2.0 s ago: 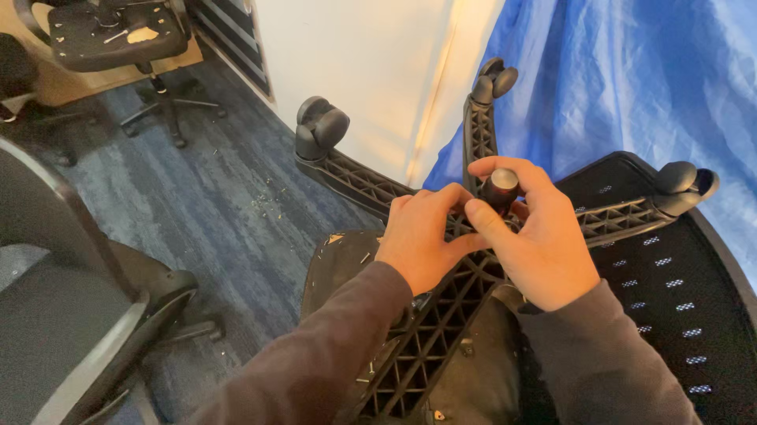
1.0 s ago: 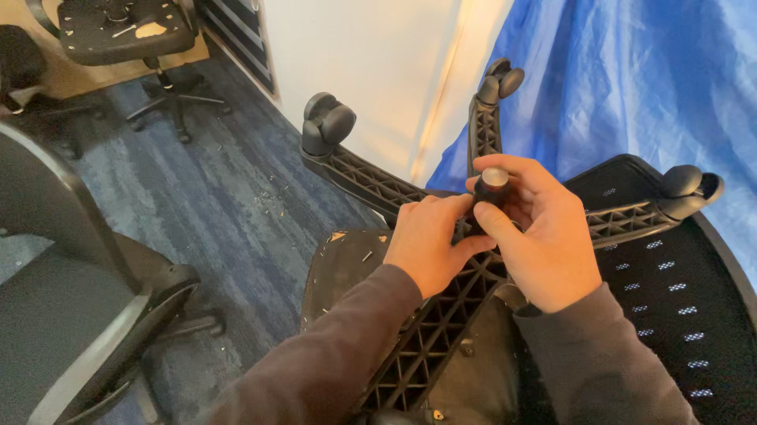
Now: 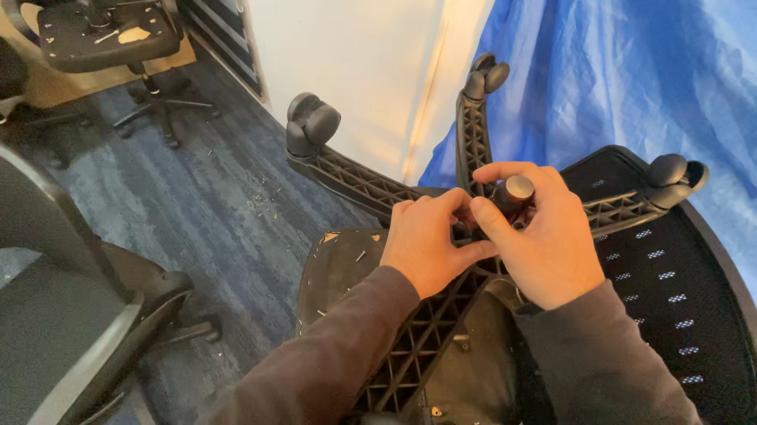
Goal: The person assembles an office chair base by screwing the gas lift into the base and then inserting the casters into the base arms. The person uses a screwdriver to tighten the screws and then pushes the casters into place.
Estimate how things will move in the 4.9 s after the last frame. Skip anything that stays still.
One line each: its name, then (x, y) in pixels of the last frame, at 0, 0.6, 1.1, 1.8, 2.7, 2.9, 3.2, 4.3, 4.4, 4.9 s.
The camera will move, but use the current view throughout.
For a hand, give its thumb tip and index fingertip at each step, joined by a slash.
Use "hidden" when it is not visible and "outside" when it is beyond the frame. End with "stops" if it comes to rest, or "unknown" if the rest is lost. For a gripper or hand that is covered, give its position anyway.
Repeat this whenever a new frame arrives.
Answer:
left hand: (492, 248)/(468, 224) (495, 237)/(481, 211) (493, 243)/(469, 215) (485, 241)/(482, 212) (494, 245)/(479, 208) (489, 248)/(478, 210) (493, 241)/(486, 210) (511, 242)/(501, 204) (506, 243)/(494, 210) (502, 244)/(475, 217)
right hand: (479, 209)/(485, 179) (484, 207)/(479, 169) (478, 210)/(479, 178) (487, 202)/(491, 169) (479, 212)/(479, 179) (475, 215)/(472, 189) (488, 210)/(484, 170) (505, 207)/(503, 163) (501, 212)/(502, 170) (488, 218)/(490, 182)

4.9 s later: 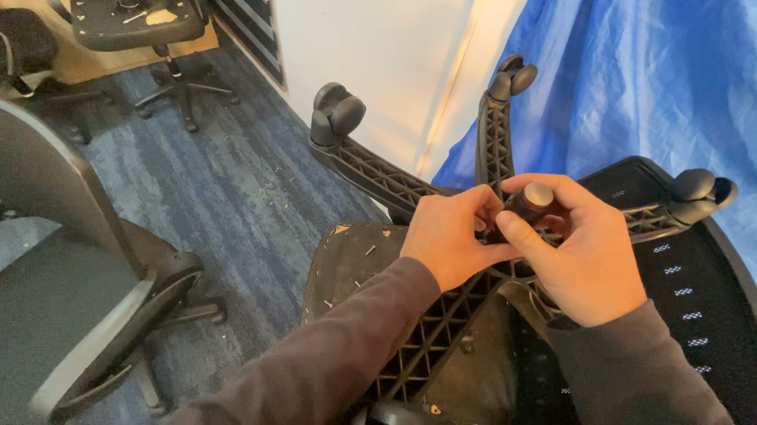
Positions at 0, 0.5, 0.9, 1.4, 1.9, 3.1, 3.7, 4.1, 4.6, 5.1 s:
black and red screwdriver: (516, 215) (501, 209) (511, 203) (517, 201) (528, 204) (609, 221) (544, 215) (533, 222) (523, 215) (513, 199)
left hand: (519, 249)/(492, 220) (515, 248)/(495, 214) (514, 245)/(500, 214) (514, 242)/(505, 215) (512, 244)/(506, 216) (486, 279)/(477, 223) (480, 249)/(486, 202) (516, 245)/(503, 213) (520, 239)/(520, 196) (504, 230)/(509, 191)
right hand: (508, 221)/(511, 186) (501, 220)/(502, 183) (503, 210)/(510, 172) (510, 203)/(516, 164) (515, 204)/(522, 171) (640, 218)/(672, 173) (538, 211)/(556, 186) (516, 220)/(538, 184) (506, 215)/(529, 182) (515, 208)/(523, 168)

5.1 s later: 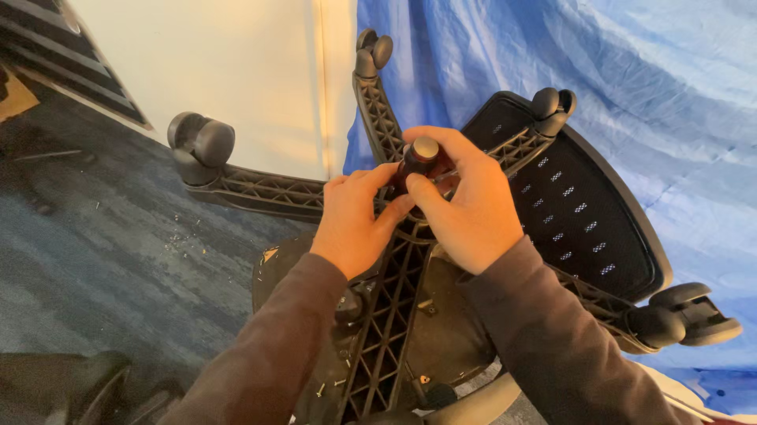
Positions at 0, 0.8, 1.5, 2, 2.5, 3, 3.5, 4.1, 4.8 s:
black and red screwdriver: (409, 171) (408, 163) (410, 167) (415, 171) (421, 163) (418, 182) (418, 184) (461, 141) (414, 173)
left hand: (413, 201)/(403, 164) (411, 192)/(401, 160) (418, 199)/(404, 162) (415, 200)/(396, 173) (423, 201)/(416, 161) (425, 208)/(422, 175) (425, 211)/(410, 178) (403, 224)/(374, 178) (414, 197)/(407, 170)
right hand: (412, 180)/(406, 140) (399, 170)/(400, 123) (411, 179)/(401, 133) (407, 180)/(411, 136) (418, 173)/(415, 130) (400, 199)/(407, 157) (403, 191)/(414, 164) (459, 125)/(484, 105) (393, 174)/(403, 152)

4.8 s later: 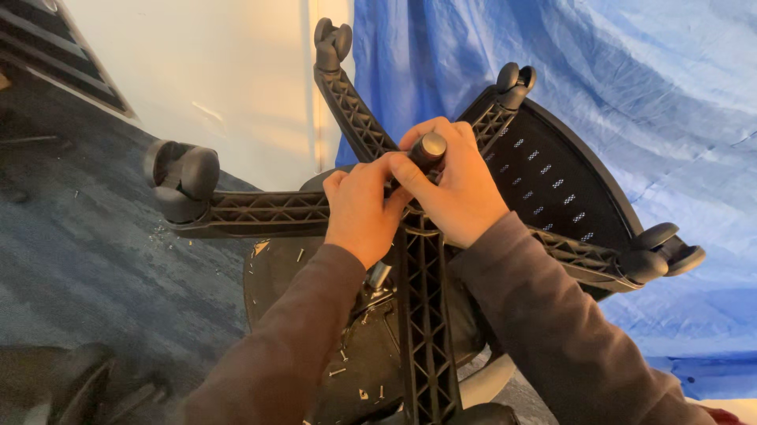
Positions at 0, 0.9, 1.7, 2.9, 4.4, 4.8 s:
black and red screwdriver: (416, 165) (401, 143) (411, 144) (417, 151) (418, 160) (407, 160)
left hand: (415, 190)/(408, 163) (400, 180)/(389, 144) (411, 179)/(401, 151) (414, 182)/(396, 157) (419, 185)/(402, 160) (412, 183)/(396, 156)
right hand: (396, 166)/(406, 145) (385, 146)/(402, 120) (396, 150)/(403, 118) (398, 157)/(407, 118) (409, 171)/(416, 125) (396, 167)/(406, 128)

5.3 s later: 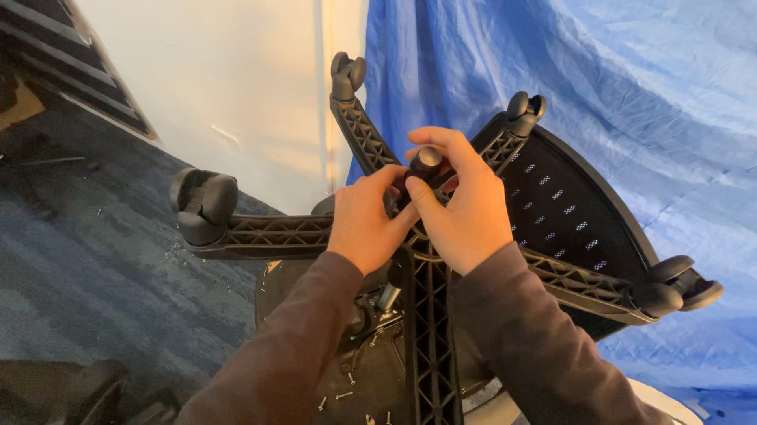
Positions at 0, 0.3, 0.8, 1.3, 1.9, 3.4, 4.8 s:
black and red screwdriver: (416, 176) (408, 180) (406, 186) (411, 175) (398, 180) (400, 179) (408, 178)
left hand: (426, 203)/(410, 176) (424, 203)/(395, 186) (417, 211)/(402, 179) (414, 205)/(404, 176) (406, 210)/(386, 191) (405, 211)/(387, 192) (410, 201)/(394, 180)
right hand: (413, 183)/(414, 140) (397, 187)/(401, 153) (393, 196)/(399, 151) (402, 182)/(405, 139) (383, 188)/(387, 152) (386, 184)/(390, 152) (393, 190)/(403, 143)

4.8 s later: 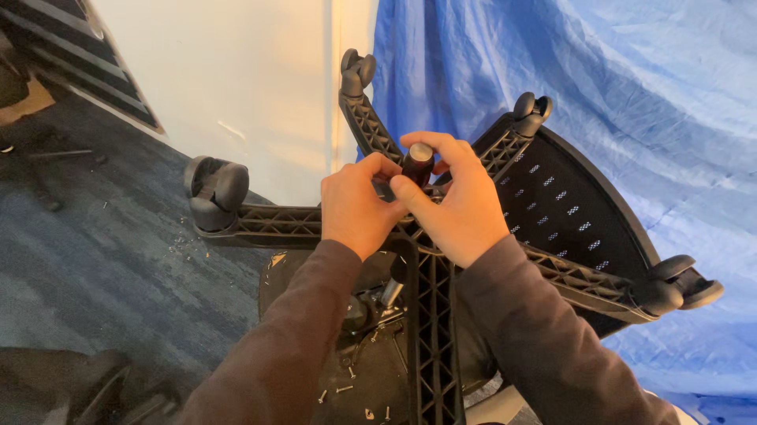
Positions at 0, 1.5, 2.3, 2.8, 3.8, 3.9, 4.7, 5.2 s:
black and red screwdriver: (413, 172) (432, 183) (468, 161) (443, 174) (439, 162) (433, 159) (425, 157) (416, 150)
left hand: (414, 195)/(399, 174) (429, 208)/(412, 187) (418, 233)/(382, 219) (407, 225)/(372, 206) (440, 183)/(429, 157) (434, 183)/(416, 162) (427, 186)/(404, 163) (428, 179)/(413, 149)
right hand: (398, 183)/(409, 137) (417, 190)/(422, 151) (476, 139)/(487, 128) (442, 181)/(449, 146) (429, 164)/(441, 117) (422, 165)/(430, 127) (412, 160)/(415, 125) (415, 149)/(415, 112)

